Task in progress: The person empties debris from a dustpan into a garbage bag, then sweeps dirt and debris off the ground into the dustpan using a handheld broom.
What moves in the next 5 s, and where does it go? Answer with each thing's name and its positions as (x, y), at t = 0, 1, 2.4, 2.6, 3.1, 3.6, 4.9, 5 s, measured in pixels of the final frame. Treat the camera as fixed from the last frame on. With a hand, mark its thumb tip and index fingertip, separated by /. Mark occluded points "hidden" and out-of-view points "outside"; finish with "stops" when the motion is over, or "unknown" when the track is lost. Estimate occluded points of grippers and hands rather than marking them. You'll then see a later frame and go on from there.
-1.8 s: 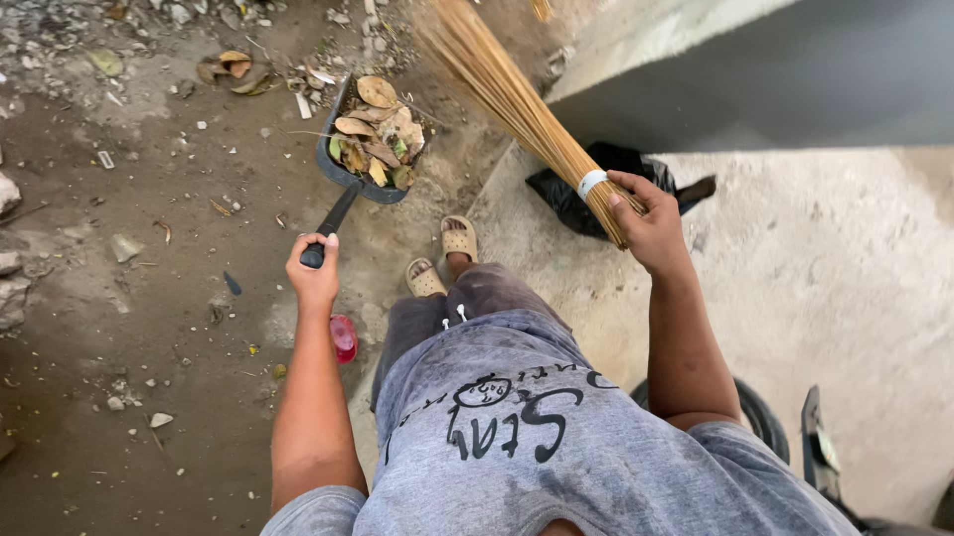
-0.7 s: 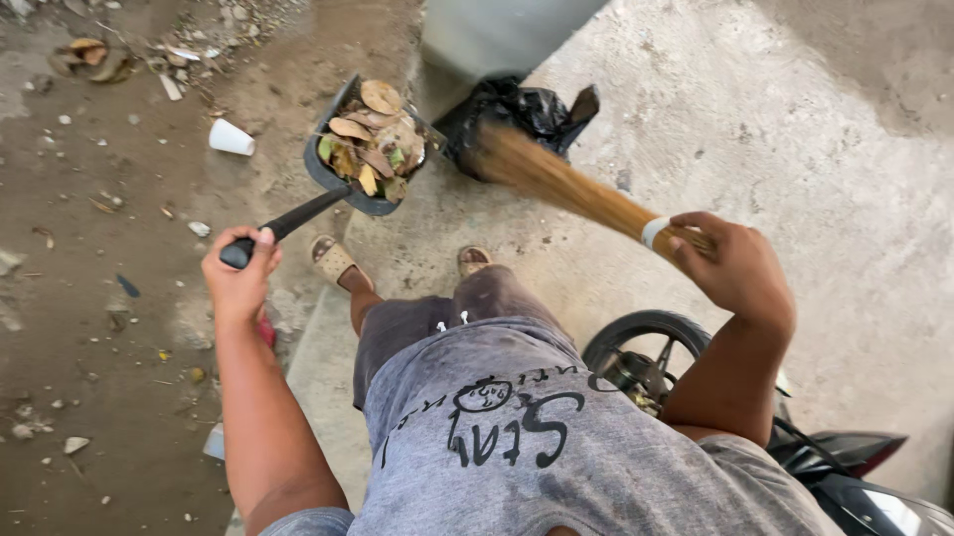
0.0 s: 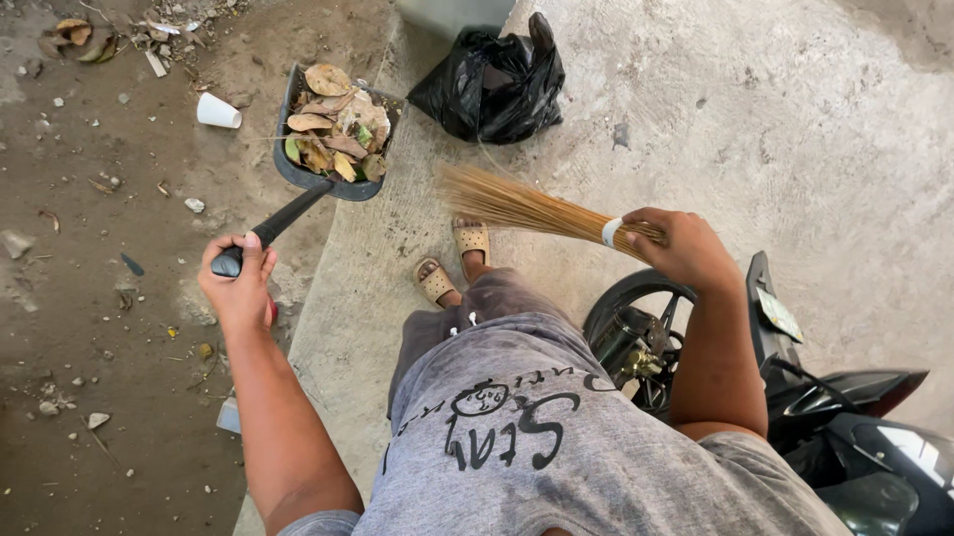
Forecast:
dark long-handled dustpan: (335, 149) (440, 98) (357, 92) (360, 98) (373, 81) (368, 90) (369, 109) (367, 106)
stick broom with white band: (552, 216) (525, 190) (512, 233) stops
black plastic garbage bag: (492, 86) (492, 86) (488, 90) (487, 92) (488, 64) (492, 97) (504, 94) (500, 91)
left hand: (254, 238)/(244, 244) (396, 221)/(390, 226) (346, 225)/(348, 237) (346, 226)/(348, 238) (351, 206)/(353, 219) (353, 205)/(352, 217) (358, 224)/(359, 239) (356, 226)/(356, 239)
right hand: (629, 240)/(626, 224) (566, 219)/(567, 210) (524, 182)/(516, 181) (503, 101)/(516, 106) (447, 80)/(439, 77) (532, 97)/(525, 77) (533, 43)/(537, 5) (538, 28)/outside

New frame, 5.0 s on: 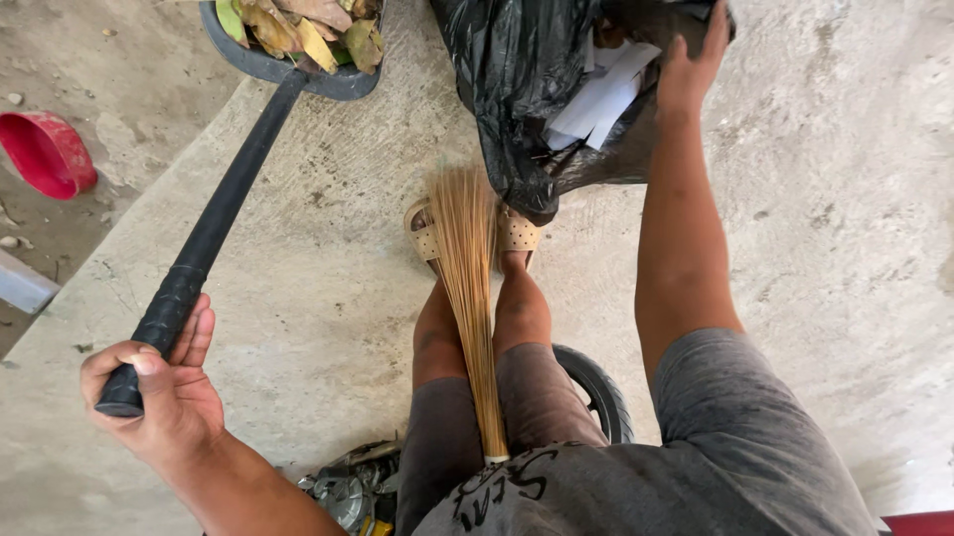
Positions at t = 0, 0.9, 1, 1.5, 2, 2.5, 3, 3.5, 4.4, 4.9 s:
dark long-handled dustpan: (298, 57) outside outside (759, 483) (710, 361) (667, 289) (669, 221) (666, 212) (660, 233) (714, 192)
black plastic garbage bag: (563, 89) outside outside outside outside outside (818, 122) (770, 109) (744, 120) (788, 86)
left hand: (148, 350)/(148, 359) outside outside outside (623, 491)/(619, 462) (510, 224)/(509, 216) (555, 127)/(566, 110) (542, 98)/(573, 61) (532, 96)/(523, 95) (533, 24)/outside
right hand: (679, 35)/outside outside outside (532, 461)/(548, 469) (628, 501)/(640, 505) (613, 459)/(627, 453) (650, 408)/(650, 397) (683, 422)/(672, 419) (705, 460)/(694, 461) (746, 403)/(736, 398)

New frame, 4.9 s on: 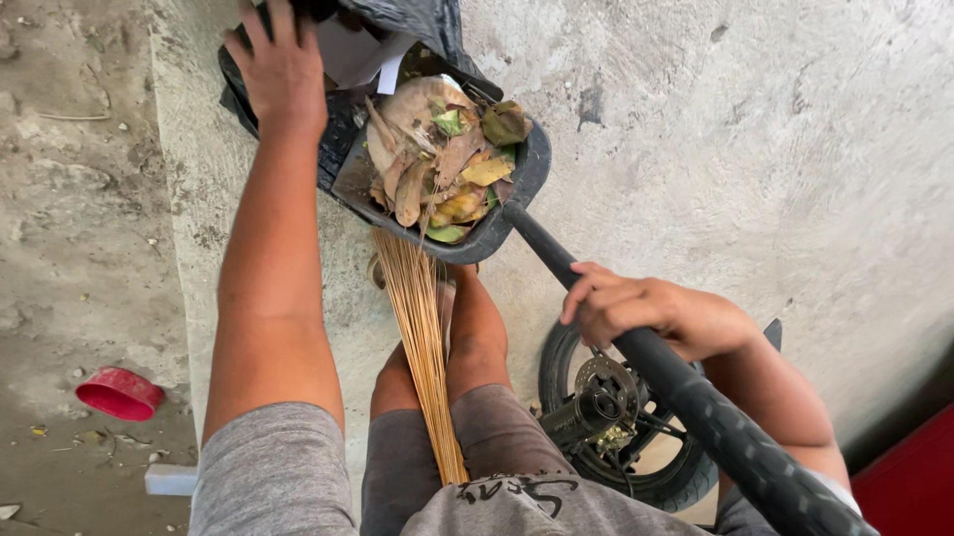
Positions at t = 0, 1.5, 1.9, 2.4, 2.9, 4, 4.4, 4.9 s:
dark long-handled dustpan: (450, 171) (247, 265) (228, 298) (296, 336) outside (219, 493) (500, 349) (560, 232)
stick broom with white band: (423, 350) (423, 350) (423, 350) (423, 350) (423, 350) (517, 289) (733, 149) (628, 88)
black plastic garbage bag: (350, 74) (265, 84) (268, 84) (342, 93) stops
left hand: (298, 87)/(296, 14) (230, 150)/(217, 101) (223, 160)/(212, 94) (286, 231)/(254, 198) outside (240, 521)/(225, 525) (509, 381)/(495, 387) (601, 313)/(588, 305)
right hand: (610, 365)/(611, 357) (259, 238)/(250, 225) (185, 250)/(182, 238) (213, 281)/(167, 230) outside (584, 343)/(580, 329) (788, 218)/(773, 204) (714, 200)/(708, 152)

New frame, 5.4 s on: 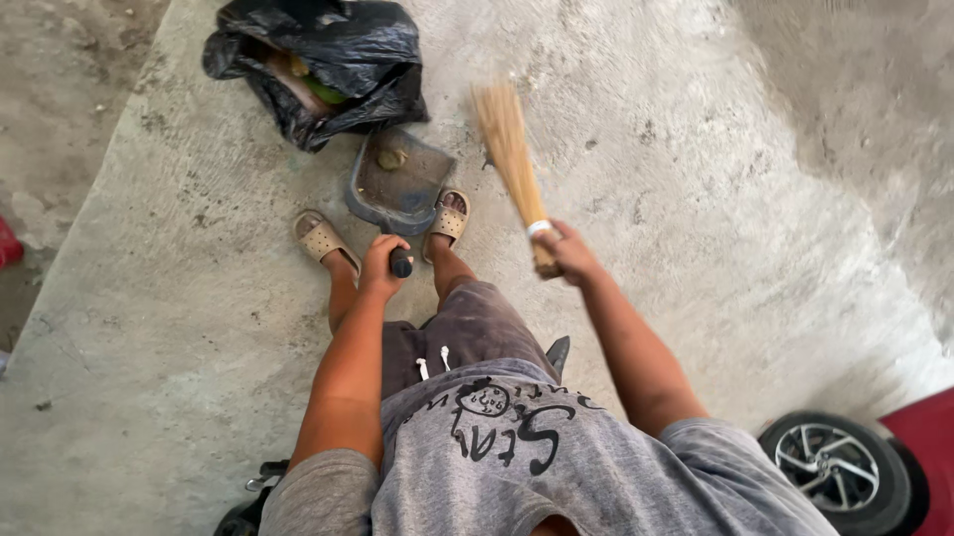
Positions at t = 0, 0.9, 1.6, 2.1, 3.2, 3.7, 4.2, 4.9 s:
dark long-handled dustpan: (400, 185) outside outside outside outside outside outside outside
stick broom with white band: (516, 171) (230, 184) outside outside outside outside outside outside
left hand: (410, 261)/(405, 247) (2, 303)/outside outside outside outside outside outside outside
right hand: (536, 235)/(536, 225) (170, 288)/(189, 292) outside outside outside outside outside outside

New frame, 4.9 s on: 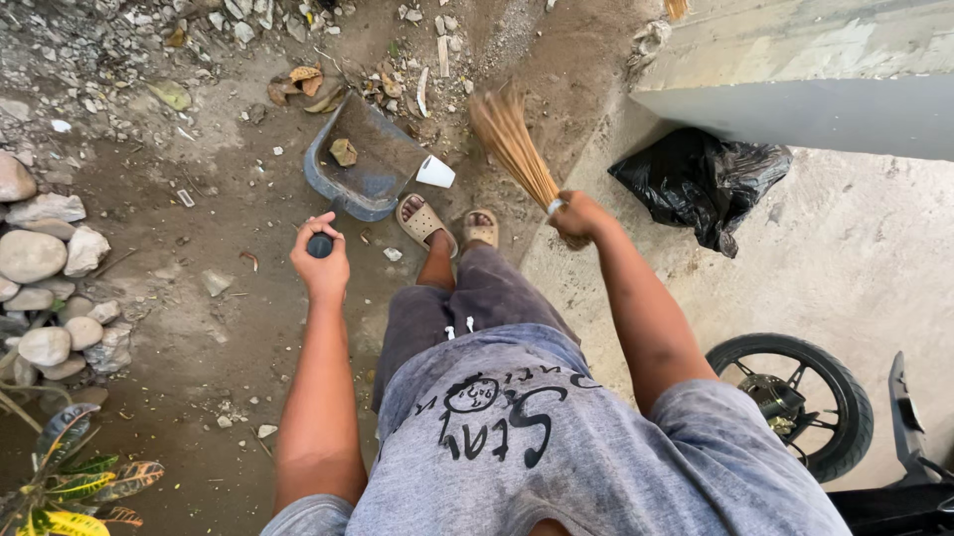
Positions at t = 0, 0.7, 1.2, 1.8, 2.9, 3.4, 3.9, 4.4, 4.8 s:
dark long-handled dustpan: (362, 161) (379, 193) (408, 201) (416, 206) (296, 228) (275, 221) (269, 231) (266, 249) (258, 249)
stick broom with white band: (522, 156) (532, 167) (575, 182) (547, 226) (421, 97) (421, 117) (368, 160) (334, 109) (306, 108)
left hand: (339, 237)/(333, 234) (360, 267)/(354, 266) (381, 273)/(376, 272) (384, 280)/(380, 278) (299, 295)/(289, 294) (302, 281)/(290, 279) (294, 298)/(280, 297) (298, 309)/(286, 310) (289, 309)/(276, 311)
right hand: (546, 217)/(557, 191) (587, 220)/(586, 190) (610, 230)/(608, 218) (603, 277)/(592, 269) (446, 149)/(456, 119) (453, 193)/(464, 166) (438, 220)/(441, 186) (408, 142)/(403, 110) (382, 129)/(374, 108)

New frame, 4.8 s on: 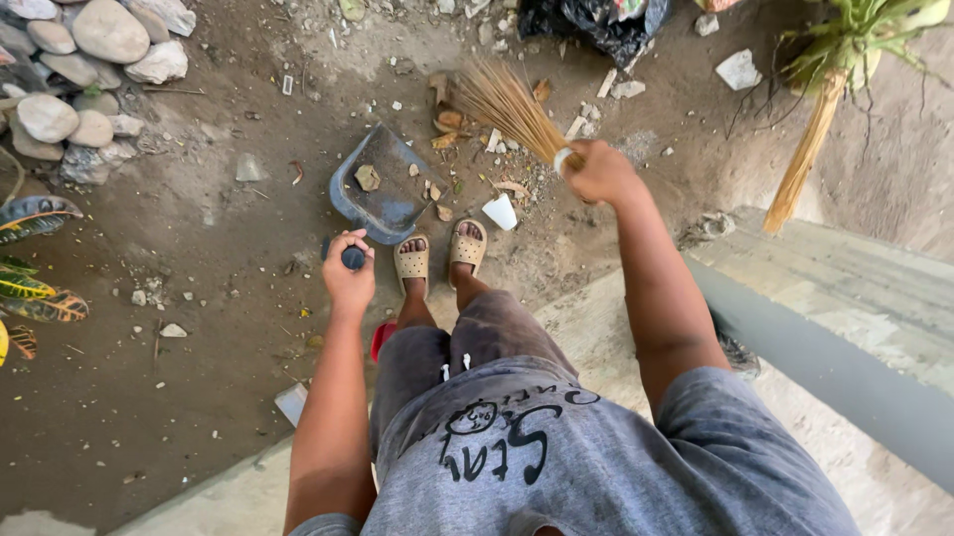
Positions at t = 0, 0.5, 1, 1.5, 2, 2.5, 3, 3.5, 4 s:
dark long-handled dustpan: (385, 186) (380, 146) (359, 87) outside outside outside outside outside outside
stick broom with white band: (519, 116) (503, 19) outside outside outside outside outside outside outside
left hand: (370, 251)/(361, 246) (364, 225)/(355, 221) (325, 164)/(312, 162) (302, 15)/(287, 3) outside (351, 18)/(341, 8) (374, 2)/outside outside (368, 19)/(362, 7)
right hand: (567, 173)/(564, 151) (542, 95)/(542, 58) (617, 29)/outside outside outside outside outside outside outside

